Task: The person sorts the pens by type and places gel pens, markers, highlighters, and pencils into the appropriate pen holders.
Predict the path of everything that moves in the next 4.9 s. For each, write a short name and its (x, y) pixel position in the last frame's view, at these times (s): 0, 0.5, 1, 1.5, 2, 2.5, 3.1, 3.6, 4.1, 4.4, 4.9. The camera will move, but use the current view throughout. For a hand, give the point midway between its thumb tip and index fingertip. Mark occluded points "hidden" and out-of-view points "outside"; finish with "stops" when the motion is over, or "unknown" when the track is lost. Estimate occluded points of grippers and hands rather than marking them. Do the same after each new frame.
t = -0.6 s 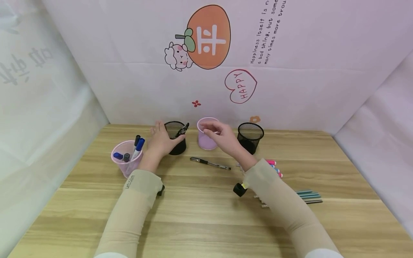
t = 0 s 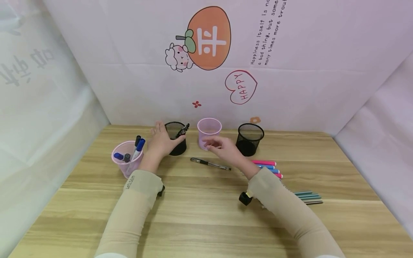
black gel pen: (210, 164) (210, 164) (210, 164) (210, 164) (210, 162) (213, 157) (213, 140) (205, 121) (197, 108) (192, 105) (182, 113)
right hand: (209, 144) (210, 154) (211, 161) (215, 163) (215, 162) (218, 157) (217, 139) (211, 121) (202, 109) (196, 105) (189, 110)

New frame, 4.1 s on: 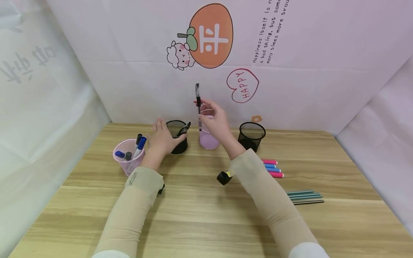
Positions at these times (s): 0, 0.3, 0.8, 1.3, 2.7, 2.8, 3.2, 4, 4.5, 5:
black gel pen: (199, 107) (194, 104) (185, 111) (183, 122) (177, 128) stops
right hand: (203, 107) (198, 103) (190, 108) (190, 112) (200, 123) (200, 123) (206, 123) (226, 130) (240, 134) (253, 145)

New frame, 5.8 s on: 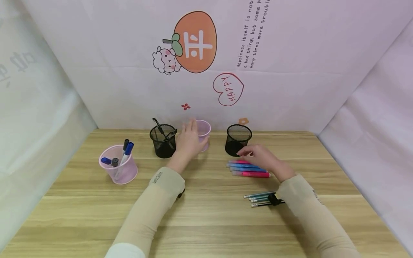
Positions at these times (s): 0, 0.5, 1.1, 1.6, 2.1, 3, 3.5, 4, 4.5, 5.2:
pink marker: (243, 162) (243, 162) (246, 160) (247, 160) (248, 159) (247, 159) (246, 154) (236, 139) (227, 121) (215, 116)
right hand: (244, 157) (245, 160) (248, 161) (249, 161) (250, 160) (249, 160) (248, 158) (240, 140) (230, 118) (220, 111)

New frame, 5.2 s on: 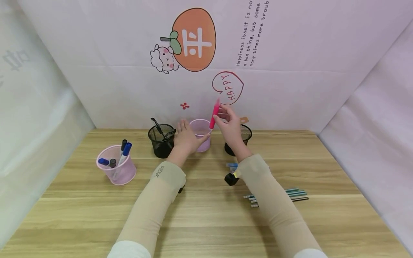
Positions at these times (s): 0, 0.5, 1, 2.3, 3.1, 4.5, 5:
pink marker: (214, 115) (210, 121) (206, 130) (199, 132) stops
light blue marker: (233, 166) (233, 166) (233, 166) (233, 166) (233, 166) (233, 166) (245, 163)
right hand: (220, 110) (216, 116) (214, 118) (226, 125) (232, 149) (246, 164) (247, 163)

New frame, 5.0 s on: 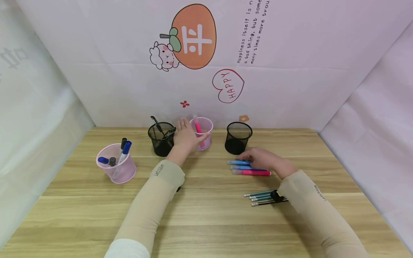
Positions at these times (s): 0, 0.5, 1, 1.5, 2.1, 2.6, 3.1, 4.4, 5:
light blue marker: (245, 163) (245, 162) (246, 158) (246, 151) (240, 139) (231, 131) (225, 118) (209, 117) (200, 130)
right hand: (247, 162) (248, 162) (246, 159) (250, 152) (244, 140) (235, 131) (229, 115) (213, 115) (212, 118)

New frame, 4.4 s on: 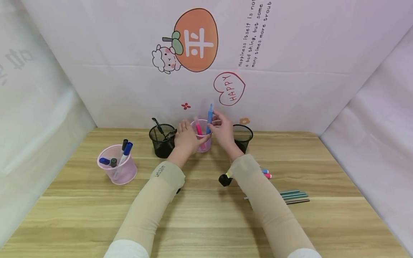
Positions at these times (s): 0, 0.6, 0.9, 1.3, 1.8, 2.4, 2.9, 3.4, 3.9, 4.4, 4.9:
light blue marker: (210, 119) (201, 132) stops
blue marker: (265, 171) (265, 171) (265, 171) (265, 171) (265, 171) (265, 171) (265, 171) (265, 171) (265, 171) (245, 170) (245, 168)
right hand: (214, 117) (213, 121) (213, 120) (213, 120) (218, 124) (224, 133) (231, 142) (240, 154) (247, 163) (247, 169) (249, 168)

